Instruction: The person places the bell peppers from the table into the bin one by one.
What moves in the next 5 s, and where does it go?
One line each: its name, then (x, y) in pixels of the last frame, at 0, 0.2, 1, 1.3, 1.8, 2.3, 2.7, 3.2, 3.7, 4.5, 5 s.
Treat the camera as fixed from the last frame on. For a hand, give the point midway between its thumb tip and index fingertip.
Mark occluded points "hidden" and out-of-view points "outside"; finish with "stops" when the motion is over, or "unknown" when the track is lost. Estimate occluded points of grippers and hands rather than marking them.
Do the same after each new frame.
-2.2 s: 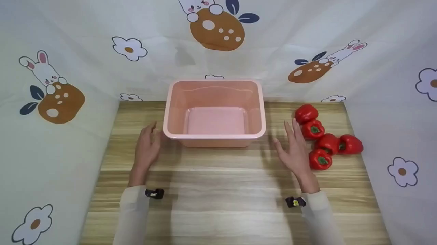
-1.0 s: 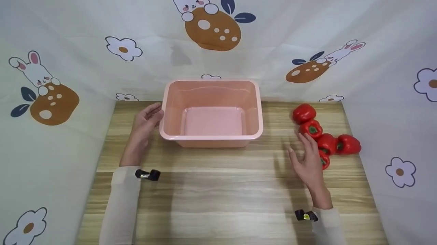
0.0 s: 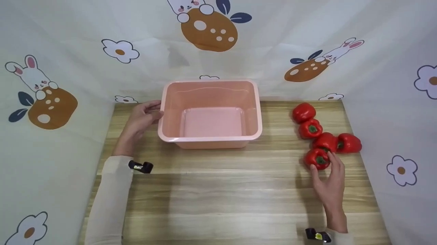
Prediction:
red bell pepper: (317, 159) (317, 159) (317, 159) (317, 159) (317, 159) (318, 158) (317, 158) (316, 158) (313, 155) (305, 146) (299, 139)
right hand: (317, 161) (320, 165) (322, 179) (322, 177) (318, 167) (317, 158) (315, 155) (313, 154) (309, 151) (301, 144) (293, 137)

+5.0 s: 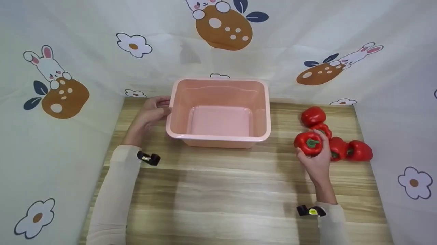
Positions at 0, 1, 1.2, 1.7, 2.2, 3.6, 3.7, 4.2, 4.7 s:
red bell pepper: (309, 144) (299, 127) (296, 122) (284, 111) (270, 105) (247, 103) (246, 103) (243, 104) (241, 102)
right hand: (302, 141) (292, 124) (289, 120) (276, 109) (261, 105) (238, 104) (237, 105) (233, 106) (229, 103)

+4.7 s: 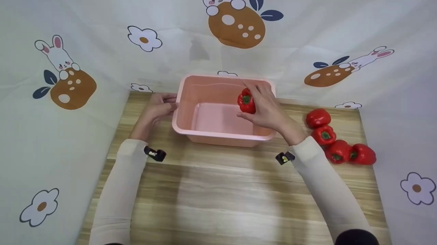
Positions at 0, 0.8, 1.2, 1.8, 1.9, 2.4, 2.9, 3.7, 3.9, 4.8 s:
red bell pepper: (247, 101) (204, 108) stops
right hand: (237, 101) (247, 101) (262, 104) (292, 114) (296, 118) (308, 132) (318, 145) (333, 164) (336, 166) (344, 161)

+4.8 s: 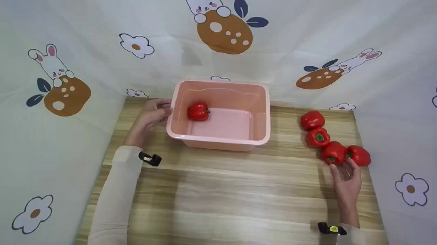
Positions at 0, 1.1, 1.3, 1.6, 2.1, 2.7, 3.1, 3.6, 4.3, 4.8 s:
red bell pepper: (333, 153) (335, 152) (335, 152) (335, 151) (338, 152) (339, 151) (335, 148) (329, 140) (314, 129) (303, 122)
right hand: (338, 163) (334, 151) (333, 149) (332, 149) (335, 150) (335, 148) (331, 145) (324, 139) (309, 127) (298, 119)

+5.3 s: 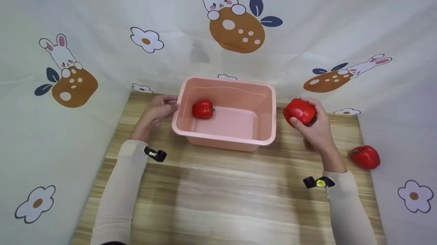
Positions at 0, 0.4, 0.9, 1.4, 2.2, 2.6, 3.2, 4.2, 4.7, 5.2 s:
red bell pepper: (300, 112) (289, 105) (276, 98) (260, 99) (253, 99) (213, 127) stops
right hand: (293, 110) (281, 104) (268, 98) (252, 100) (244, 101) (249, 98) (264, 103) (288, 113) (299, 120) (316, 134)

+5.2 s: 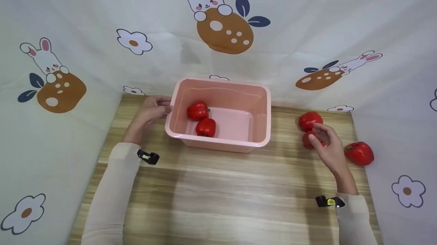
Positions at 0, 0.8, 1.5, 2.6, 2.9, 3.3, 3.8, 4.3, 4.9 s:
right hand: (309, 132) (320, 150) (322, 165) (320, 156) (319, 150) (314, 144) (312, 139) stops

